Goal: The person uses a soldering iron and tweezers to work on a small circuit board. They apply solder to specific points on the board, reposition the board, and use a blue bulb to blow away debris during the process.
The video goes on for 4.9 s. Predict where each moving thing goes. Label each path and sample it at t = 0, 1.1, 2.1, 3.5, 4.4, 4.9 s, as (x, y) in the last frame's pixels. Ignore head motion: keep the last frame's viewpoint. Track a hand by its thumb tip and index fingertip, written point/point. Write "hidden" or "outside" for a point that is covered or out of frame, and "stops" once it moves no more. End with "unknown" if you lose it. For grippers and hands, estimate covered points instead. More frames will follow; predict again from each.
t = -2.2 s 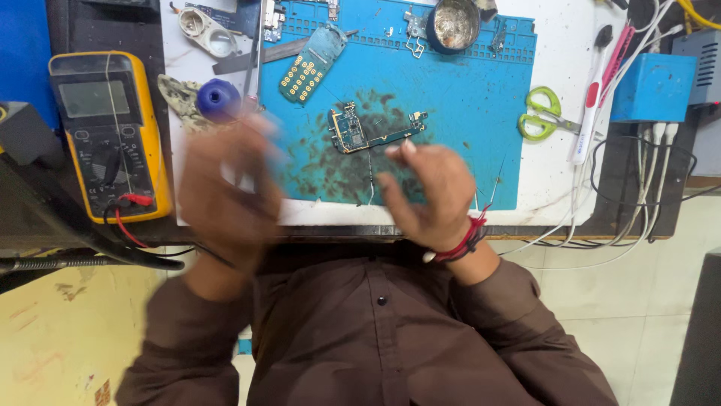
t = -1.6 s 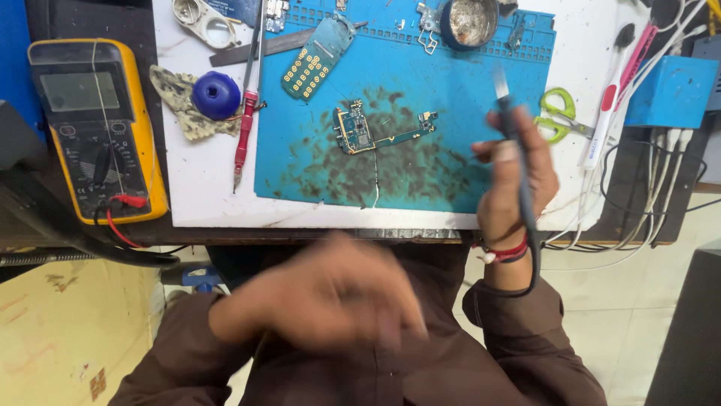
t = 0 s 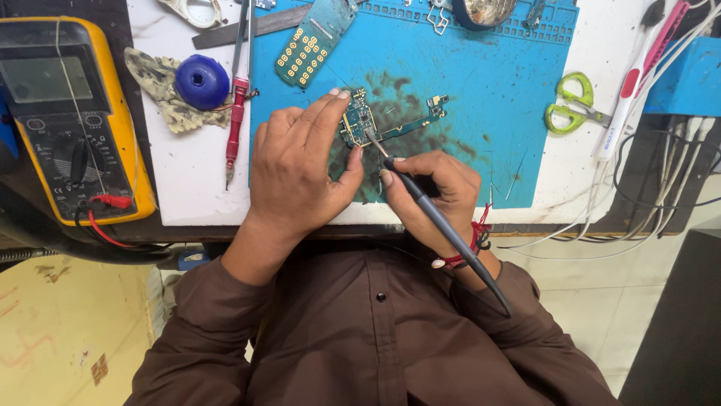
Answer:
left hand: (354, 152)/(344, 93) (354, 153)/(345, 94) (353, 153)/(344, 97) (341, 152)/(354, 97) (345, 155)/(350, 111) (345, 154)/(350, 112)

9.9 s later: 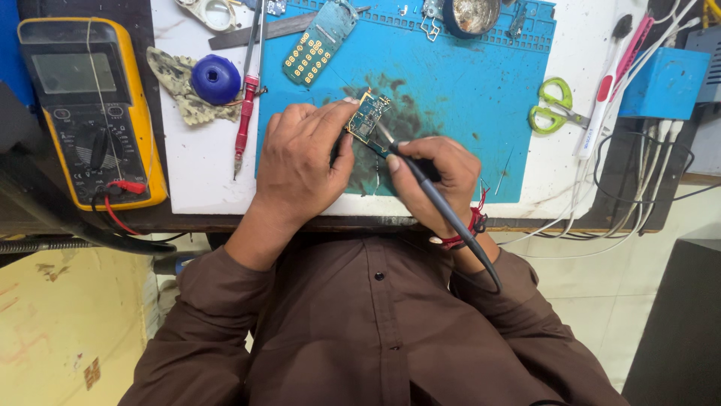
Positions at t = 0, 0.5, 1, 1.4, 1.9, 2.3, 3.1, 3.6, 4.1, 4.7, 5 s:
grey-handled soldering iron: (430, 189) (410, 190) (426, 192) (440, 185) (441, 192) (431, 198) (425, 193) stops
round blue bulb-shaped dispenser: (215, 79) (215, 79) (224, 78) (253, 70) (345, 123) (346, 128) (348, 130) (345, 130) (357, 149) (356, 157) (358, 158)
stained crumpled rag: (184, 90) (184, 90) (184, 90) (244, 31) (317, 89) stops
left hand: (347, 140)/(355, 102) (263, 103)/(232, 65) (242, 98)/(196, 59) (272, 93)/(238, 65) (353, 141)/(331, 119) (354, 147)/(336, 122) (355, 146)/(337, 125) (354, 146)/(336, 126) (360, 167)/(348, 149) (364, 174)/(346, 158) (368, 174)/(347, 160)
right hand: (394, 159)/(403, 147) (385, 151)/(391, 133) (390, 147)/(404, 122) (414, 147)/(426, 120) (413, 156)/(427, 142) (397, 161)/(408, 152) (389, 161)/(400, 151) (389, 161)/(399, 152) (388, 161)/(399, 155) (386, 160)/(396, 153) (385, 160)/(395, 152)

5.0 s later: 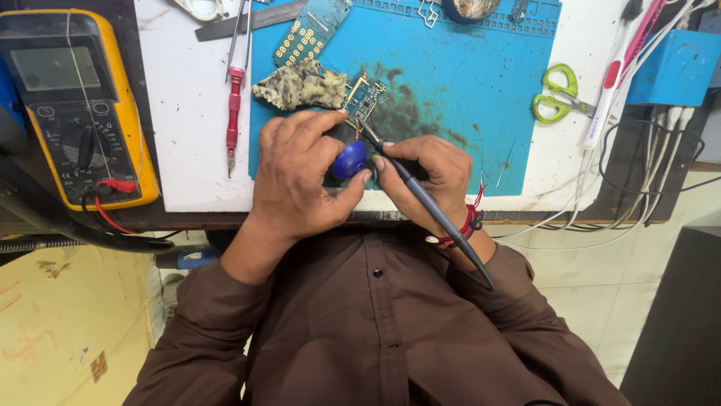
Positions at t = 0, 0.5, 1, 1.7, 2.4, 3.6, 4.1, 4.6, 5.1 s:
grey-handled soldering iron: (420, 193) (421, 193) (419, 191) (419, 190) (420, 191) (420, 191) (444, 180) (411, 141) (443, 176)
round blue bulb-shaped dispenser: (349, 160) (347, 161) (347, 161) (347, 160) (348, 159) (349, 159) (338, 150) (281, 107) (337, 134)
stained crumpled rag: (300, 87) (300, 87) (300, 87) (300, 87) (300, 87) (300, 87) (300, 87) (276, 54) (277, 55)
left hand: (362, 174)/(340, 160) (362, 175)/(339, 161) (363, 174)/(338, 162) (362, 174)/(338, 160) (363, 174)/(339, 162) (363, 173)/(341, 158) (352, 162)/(331, 147) (305, 119)/(282, 110) (351, 150)/(336, 131)
right hand: (380, 158)/(390, 149) (381, 158)/(390, 147) (380, 159)/(389, 148) (380, 160)/(389, 147) (379, 159)/(388, 146) (381, 157)/(390, 146) (405, 139)/(407, 112) (389, 121)/(376, 77) (408, 139)/(423, 97)

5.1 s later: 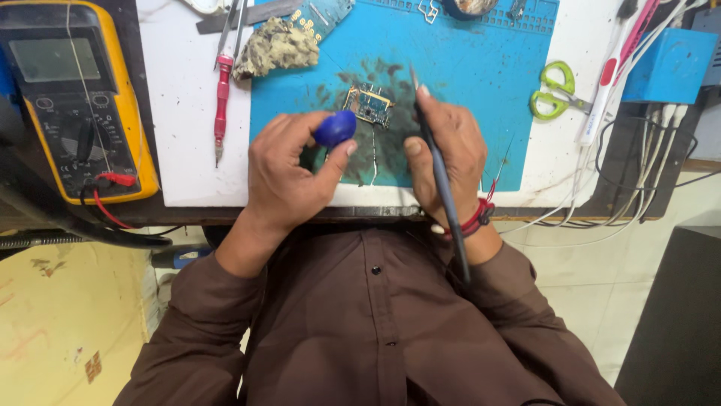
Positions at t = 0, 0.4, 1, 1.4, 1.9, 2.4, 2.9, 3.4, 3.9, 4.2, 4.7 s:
grey-handled soldering iron: (439, 171) (430, 187) (417, 187) stops
round blue bulb-shaped dispenser: (335, 129) (333, 136) (333, 137) (334, 138) (341, 143) stops
left hand: (349, 145)/(334, 126) (347, 151)/(334, 133) (349, 152)/(334, 135) (350, 153)/(335, 137) (354, 158)/(341, 143) stops
right hand: (405, 135)/(420, 93) (390, 149)/(402, 141) (377, 149)/(389, 142) stops

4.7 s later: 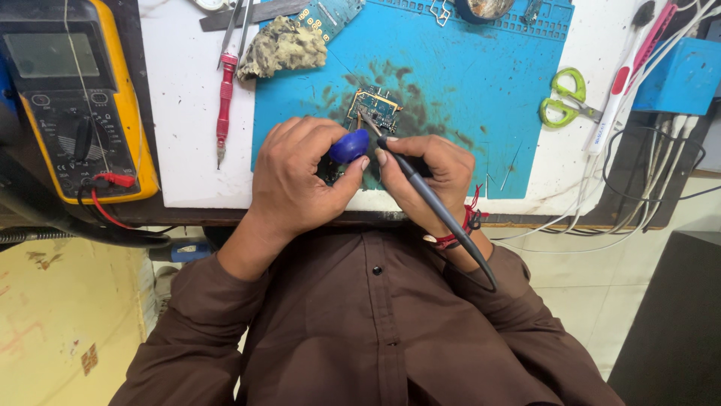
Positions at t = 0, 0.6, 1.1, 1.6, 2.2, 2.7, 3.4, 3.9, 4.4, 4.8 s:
grey-handled soldering iron: (424, 191) (443, 187) (459, 184) (404, 145) (435, 198) (432, 201) (430, 202) (430, 205) stops
round blue bulb-shaped dispenser: (349, 145) (351, 148) (348, 142) (331, 138) (354, 152) stops
left hand: (362, 161)/(348, 143) (362, 162)/(349, 145) (358, 158)/(346, 141) (347, 154)/(334, 124) (362, 168)/(358, 126) stops

